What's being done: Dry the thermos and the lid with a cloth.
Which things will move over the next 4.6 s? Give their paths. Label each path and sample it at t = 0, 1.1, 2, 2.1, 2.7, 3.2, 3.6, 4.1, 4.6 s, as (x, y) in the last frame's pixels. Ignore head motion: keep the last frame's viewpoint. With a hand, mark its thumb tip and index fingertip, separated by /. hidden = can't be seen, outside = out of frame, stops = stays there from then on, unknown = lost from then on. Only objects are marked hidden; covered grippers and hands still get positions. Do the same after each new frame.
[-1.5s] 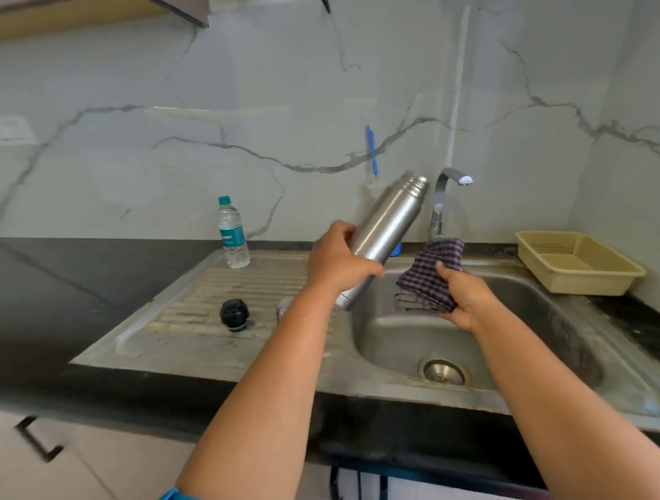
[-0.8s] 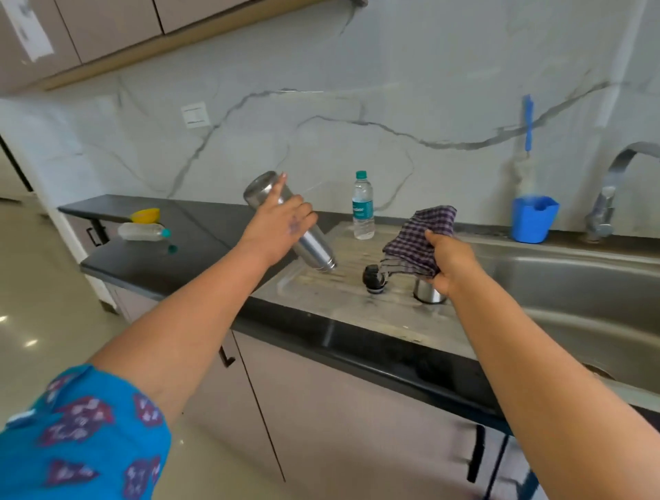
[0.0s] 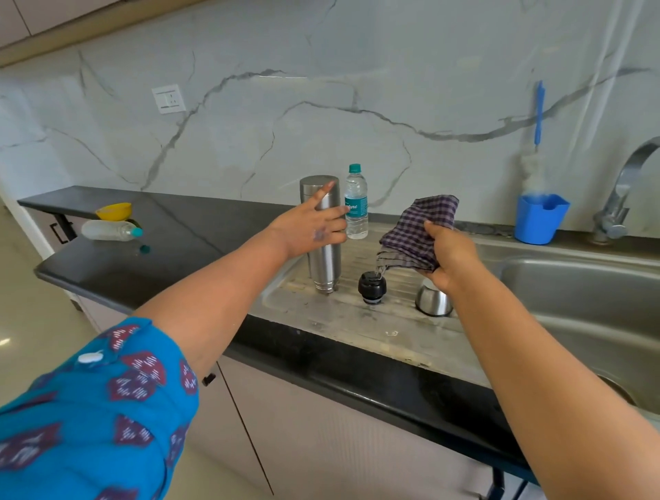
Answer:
purple checkered cloth: (416, 234) (442, 232) (600, 268) (647, 271) (615, 271) (589, 284) (606, 290) (634, 296) (655, 294)
black thermos stopper: (372, 287) (372, 287) (434, 256) (495, 259) (573, 285) (560, 283) (568, 278) (598, 293) (620, 288)
left hand: (303, 228)/(337, 228) (320, 258)/(355, 227) (466, 262)/(433, 246) (521, 262)/(491, 245) (583, 272)/(571, 278) (578, 276)/(577, 274) (601, 291)/(590, 272) (621, 289)/(603, 288) (626, 290)/(616, 270)
right hand: (424, 225)/(424, 226) (449, 222)/(447, 225) (617, 252)/(608, 256) (655, 260)/(655, 259) (622, 286)/(614, 254) (626, 303)/(593, 263) (641, 304)/(605, 267) (654, 305)/(628, 266) outside/(642, 270)

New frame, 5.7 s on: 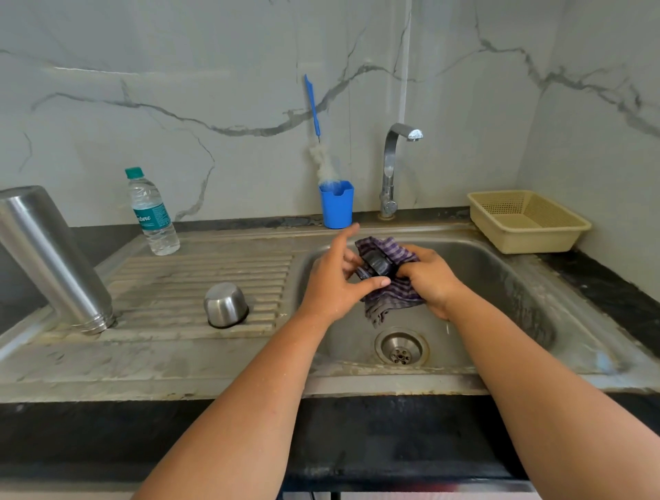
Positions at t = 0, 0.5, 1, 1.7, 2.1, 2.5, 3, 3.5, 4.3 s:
purple checkered cloth: (392, 280) (382, 283) (369, 265) (378, 272) (383, 277) (379, 277) (400, 267) (390, 266) (397, 268)
black thermos stopper: (375, 264) (338, 259) (341, 269) (346, 267) (351, 269) (350, 266) (373, 262) (362, 268) (365, 261)
left hand: (388, 280)/(363, 238) (360, 266)/(341, 253) (346, 260)/(350, 256) (351, 257)/(351, 258) (355, 264)/(352, 257) (358, 266)/(355, 253) (373, 270)/(362, 245) (364, 263)/(360, 260) (368, 263)/(362, 245)
right hand: (398, 275)/(380, 260) (394, 275)/(376, 263) (396, 273)/(358, 255) (381, 283)/(364, 261) (392, 275)/(362, 258) (388, 272)/(369, 252) (401, 258)/(391, 244) (392, 265)/(378, 248) (385, 260)/(381, 244)

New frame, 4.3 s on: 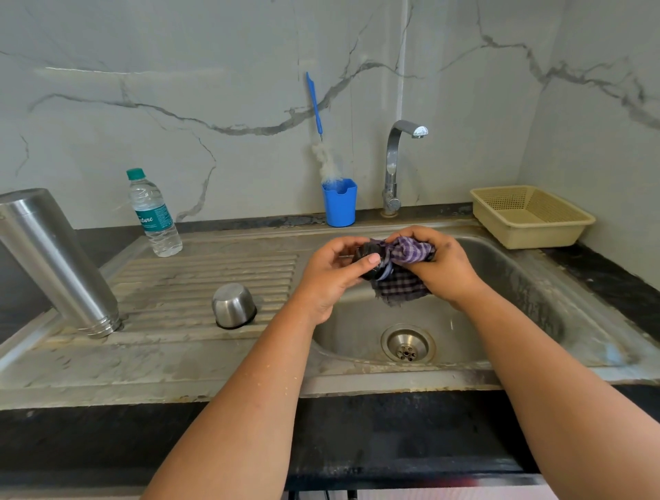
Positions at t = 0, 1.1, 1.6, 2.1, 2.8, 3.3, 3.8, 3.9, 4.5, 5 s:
purple checkered cloth: (406, 266) (419, 253) (371, 244) (373, 245) (370, 252) (369, 257) (403, 275) (400, 282) (397, 295) (309, 272)
black thermos stopper: (374, 260) (364, 247) (356, 259) (350, 252) (351, 261) (344, 260) (382, 249) (375, 249) (351, 270) (174, 297)
left hand: (377, 262)/(370, 244) (356, 241)/(359, 243) (349, 240)/(361, 241) (344, 238)/(354, 238) (379, 270)/(360, 255) (373, 273)/(356, 254) (390, 273)/(377, 234) (386, 268)/(370, 233) (365, 284)/(346, 254) (189, 311)/(167, 284)
right hand: (394, 258)/(390, 242) (418, 251)/(423, 239) (385, 260)/(373, 220) (395, 254)/(374, 222) (389, 268)/(368, 240) (396, 263)/(369, 244) (412, 269)/(394, 249) (409, 277)/(389, 262) (410, 289)/(392, 277) (323, 266)/(310, 248)

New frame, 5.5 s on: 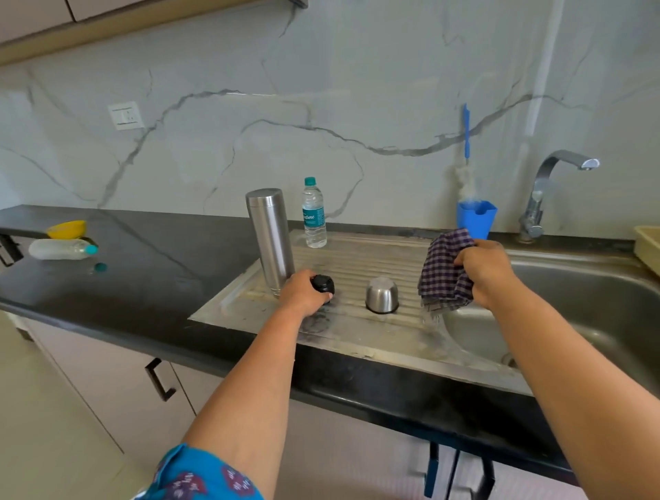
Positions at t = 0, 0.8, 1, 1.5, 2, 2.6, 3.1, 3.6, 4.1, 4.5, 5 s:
purple checkered cloth: (445, 270) (555, 298) (573, 315) (544, 280) (528, 271) (551, 280) (576, 276) (582, 285) (569, 266) (586, 278) (570, 262)
steel cup lid: (382, 296) (404, 276) (474, 282) (513, 285) (502, 293) (525, 288) (549, 269) (558, 275) (539, 268) (562, 269) (541, 264)
left hand: (333, 296)/(316, 278) (423, 280)/(397, 268) (494, 278)/(468, 273) (510, 254)/(516, 272) (518, 257)/(530, 268) (529, 268)/(532, 274) (537, 259)/(534, 263) (545, 275)/(548, 272) (537, 268)/(543, 266) (550, 276)/(556, 271) (543, 263)/(553, 261)
right hand: (463, 263)/(452, 252) (561, 292)/(550, 280) (581, 309)/(575, 308) (551, 286)/(536, 259) (530, 294)/(522, 259) (540, 291)/(536, 258) (568, 262)/(566, 250) (573, 260)/(547, 261) (555, 284)/(562, 251) (579, 261)/(575, 248) (554, 280)/(562, 249)

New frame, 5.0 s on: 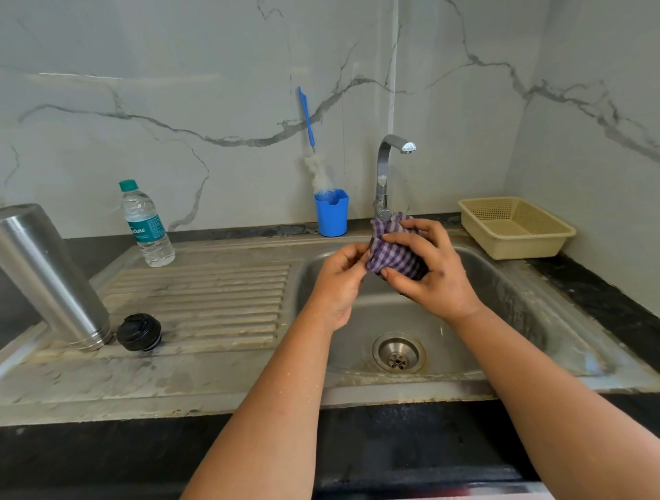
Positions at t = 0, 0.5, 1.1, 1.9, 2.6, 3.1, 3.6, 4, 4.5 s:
purple checkered cloth: (395, 250) (428, 269) (424, 234) (370, 274) (380, 282) (370, 284) (377, 289) (378, 266) (389, 285)
steel cup lid: (373, 256) (402, 253) (358, 264) (350, 267) (363, 260) (354, 261) (359, 256) (348, 269) (363, 263)
left hand: (375, 254)/(382, 251) (397, 262)/(385, 249) (374, 282)/(357, 247) (347, 237)/(367, 253) (366, 256)/(362, 254) (355, 237)/(359, 248) (368, 254)/(367, 245) (356, 244)/(352, 253) (357, 248)/(360, 250)
right hand: (384, 271)/(387, 238) (421, 240)/(396, 249) (408, 268)/(410, 227) (392, 292)/(359, 264) (395, 297)/(378, 280) (385, 288)/(358, 274) (370, 287)/(354, 269) (386, 281)/(361, 275) (384, 288)/(366, 269)

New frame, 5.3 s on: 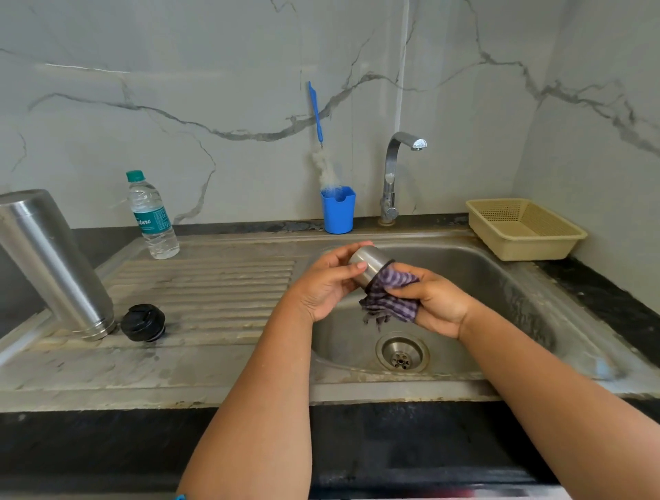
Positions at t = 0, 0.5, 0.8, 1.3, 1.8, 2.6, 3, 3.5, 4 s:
purple checkered cloth: (391, 295) (401, 256) (360, 274) (375, 268) (376, 275) (433, 240) (367, 278) (372, 269) (406, 276)
steel cup lid: (370, 267) (337, 256) (355, 261) (363, 259) (365, 269) (361, 254) (358, 262) (365, 256) (378, 256)
left hand: (370, 262)/(374, 247) (326, 238)/(343, 256) (350, 241)/(362, 261) (363, 240)/(368, 253) (367, 243)/(371, 261) (360, 242)/(363, 249) (360, 245)/(366, 263) (364, 242)/(367, 249) (387, 252)/(375, 241)
right hand: (383, 296)/(367, 276) (405, 242)/(399, 238) (364, 293)/(350, 269) (367, 289)/(363, 274) (378, 290)/(362, 266) (411, 249)/(412, 231) (363, 296)/(353, 266) (367, 292)/(362, 274) (387, 290)/(377, 274)

